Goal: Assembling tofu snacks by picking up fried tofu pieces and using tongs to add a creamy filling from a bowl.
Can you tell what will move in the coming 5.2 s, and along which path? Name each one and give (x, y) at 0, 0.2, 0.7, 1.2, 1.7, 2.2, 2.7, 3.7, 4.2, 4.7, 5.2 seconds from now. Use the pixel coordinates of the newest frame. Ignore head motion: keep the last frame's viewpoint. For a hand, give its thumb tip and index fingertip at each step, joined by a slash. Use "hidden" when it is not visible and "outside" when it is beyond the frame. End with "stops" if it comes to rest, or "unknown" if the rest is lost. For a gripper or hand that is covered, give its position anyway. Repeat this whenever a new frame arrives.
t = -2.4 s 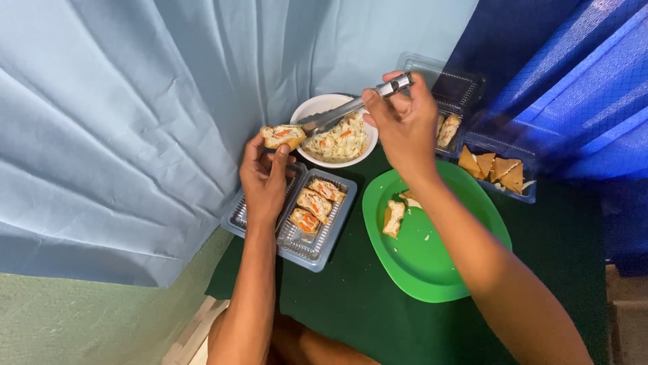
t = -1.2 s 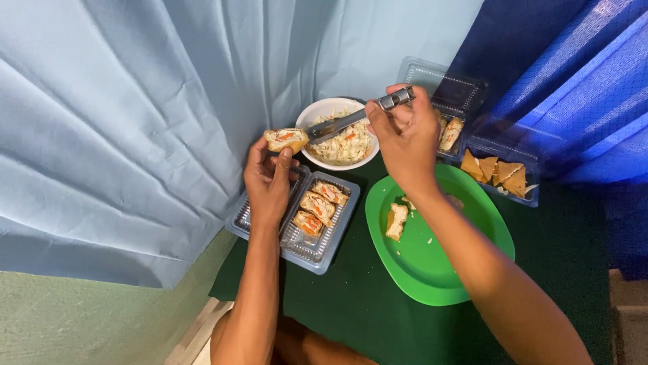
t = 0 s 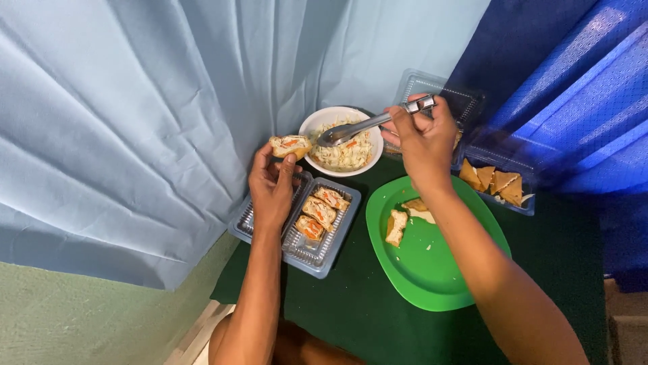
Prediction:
metal tongs: (375, 122) (386, 110) (360, 105) (364, 110) (382, 106) (386, 119) (384, 127) (369, 115) (373, 114) (372, 115) (370, 133)
stuffed fried tofu piece: (291, 147) (296, 147) (300, 150) (306, 151) (301, 152) (298, 149) (300, 151) (303, 153) (305, 152) (306, 153) (306, 157)
left hand: (291, 158)/(278, 144) (294, 158)/(281, 141) (299, 163)/(289, 142) (303, 163)/(291, 143) (301, 162)/(289, 141) (300, 160)/(287, 144) (300, 162)/(288, 144) (304, 164)/(292, 146) (303, 165)/(292, 144) (304, 165)/(294, 144) (306, 166)/(294, 139)
right hand: (397, 108)/(412, 99) (412, 94)/(425, 82) (377, 106)/(393, 73) (382, 98)/(401, 76) (404, 93)/(426, 80) (391, 117)/(408, 95) (386, 131)/(394, 108) (399, 101)/(413, 87) (408, 99)/(423, 88) (404, 99)/(422, 86) (404, 116)/(416, 114)

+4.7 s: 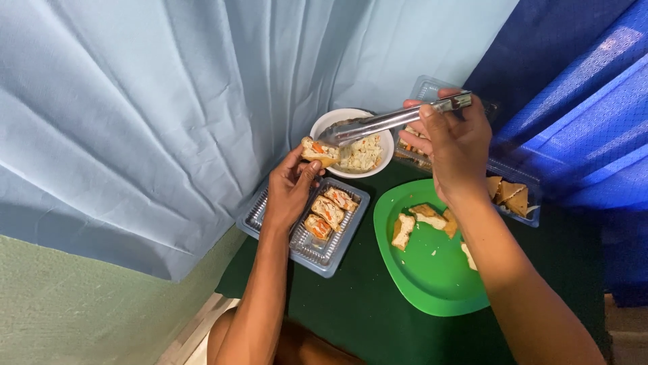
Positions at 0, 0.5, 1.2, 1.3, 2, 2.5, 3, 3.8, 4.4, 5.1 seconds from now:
metal tongs: (393, 119) (388, 136) (389, 126) (397, 125) (394, 126) (390, 130) (400, 128) (405, 120) (402, 124) (388, 129)
left hand: (317, 164)/(308, 143) (320, 165)/(310, 138) (318, 165)/(310, 141) (319, 164)/(309, 140) (318, 164)/(309, 143) (317, 163)/(307, 143) (305, 157)/(293, 138) (313, 161)/(299, 142) (317, 161)/(300, 138) (320, 167)/(311, 143)
right hand: (428, 105)/(445, 94) (424, 122)/(434, 120) (419, 112)/(437, 104) (435, 112)/(451, 105) (416, 116)/(439, 99) (409, 122)/(433, 103) (410, 126)/(433, 109) (444, 111)/(460, 105) (443, 114)/(457, 108) (417, 112)/(435, 107)

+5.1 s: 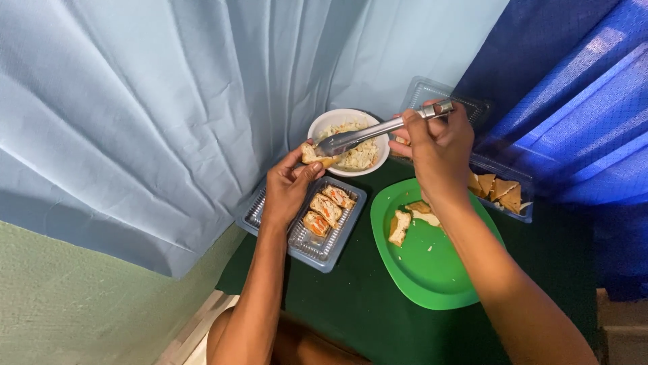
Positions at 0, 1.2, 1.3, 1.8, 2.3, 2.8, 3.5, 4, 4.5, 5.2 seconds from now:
metal tongs: (383, 128) (383, 126) (384, 124) (394, 123) (394, 124) (379, 138) (380, 135) (415, 125) (410, 126) (419, 121)
stuffed fried tofu piece: (317, 156) (316, 156) (316, 155) (314, 152) (315, 152) (314, 155) (314, 155) (305, 148) stops
right hand: (411, 111)/(428, 107) (419, 109)/(433, 105) (423, 107)/(435, 105) (432, 109)/(444, 104) (431, 111)/(442, 109) (411, 122)/(424, 120) (416, 119)/(427, 118) (434, 115)/(457, 106) (427, 119)/(447, 111) (442, 111)/(464, 105)

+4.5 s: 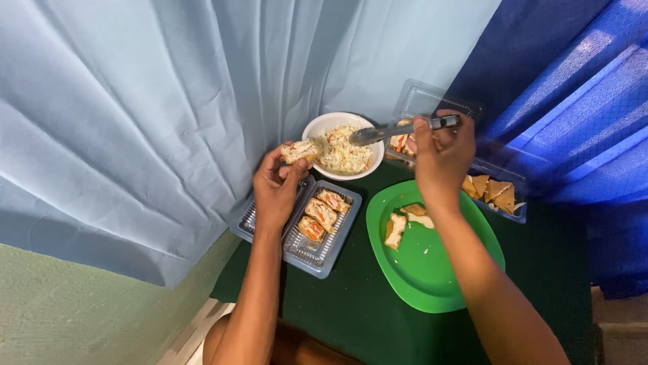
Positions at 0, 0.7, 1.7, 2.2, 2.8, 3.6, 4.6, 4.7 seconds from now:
metal tongs: (403, 129) (412, 124) (400, 122) (371, 129) (374, 129) (382, 124) (395, 128) (394, 125)
right hand: (420, 122)/(440, 113) (434, 114)/(456, 107) (426, 112)/(445, 100) (384, 122)/(413, 104) (391, 125)/(416, 107) (394, 120)/(422, 106) (411, 121)/(433, 110) (417, 115)/(439, 103)

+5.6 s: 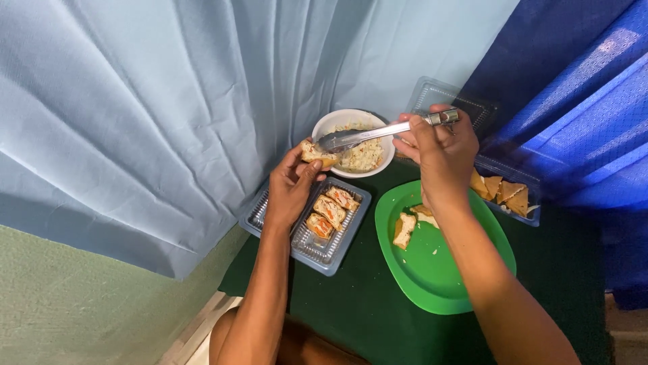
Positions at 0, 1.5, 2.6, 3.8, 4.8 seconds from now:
metal tongs: (387, 131) (399, 131) (383, 138) (383, 142) (412, 133)
right hand: (419, 118)/(437, 109) (430, 122)/(456, 111) (413, 127)/(433, 122) (417, 129)/(431, 126) (448, 124)/(465, 125)

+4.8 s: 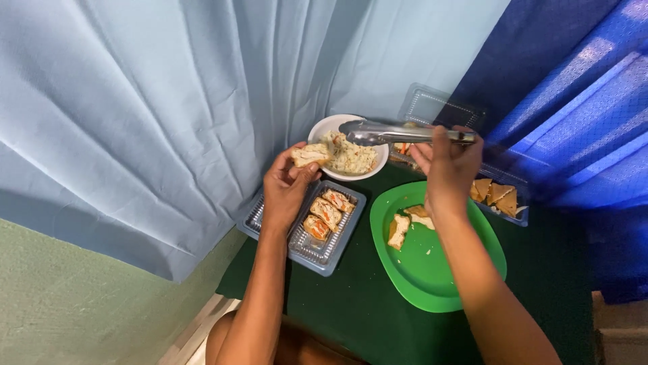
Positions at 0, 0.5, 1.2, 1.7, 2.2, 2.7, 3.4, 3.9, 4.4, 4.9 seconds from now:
metal tongs: (406, 135) (371, 158) (371, 164) stops
stuffed fried tofu piece: (311, 155) (310, 156) (312, 201) (307, 221) (309, 221) (306, 218) (324, 234) (336, 240) (344, 244) (336, 243)
left hand: (317, 165)/(303, 143) (319, 166)/(303, 145) (318, 214)/(305, 193) (315, 233)/(300, 216) (323, 230)/(299, 212) (319, 227)/(290, 205) (332, 246)/(324, 223) (335, 252)/(339, 231) (336, 257)/(342, 248) (325, 257)/(334, 238)
right hand: (441, 126)/(457, 127) (379, 175)/(392, 158) (384, 235)/(393, 225) (343, 255)/(349, 242) (347, 246)/(351, 236) (352, 235)/(355, 220) (328, 253)/(337, 227) (339, 254)/(353, 222) (341, 252)/(348, 232) (335, 252)/(342, 232)

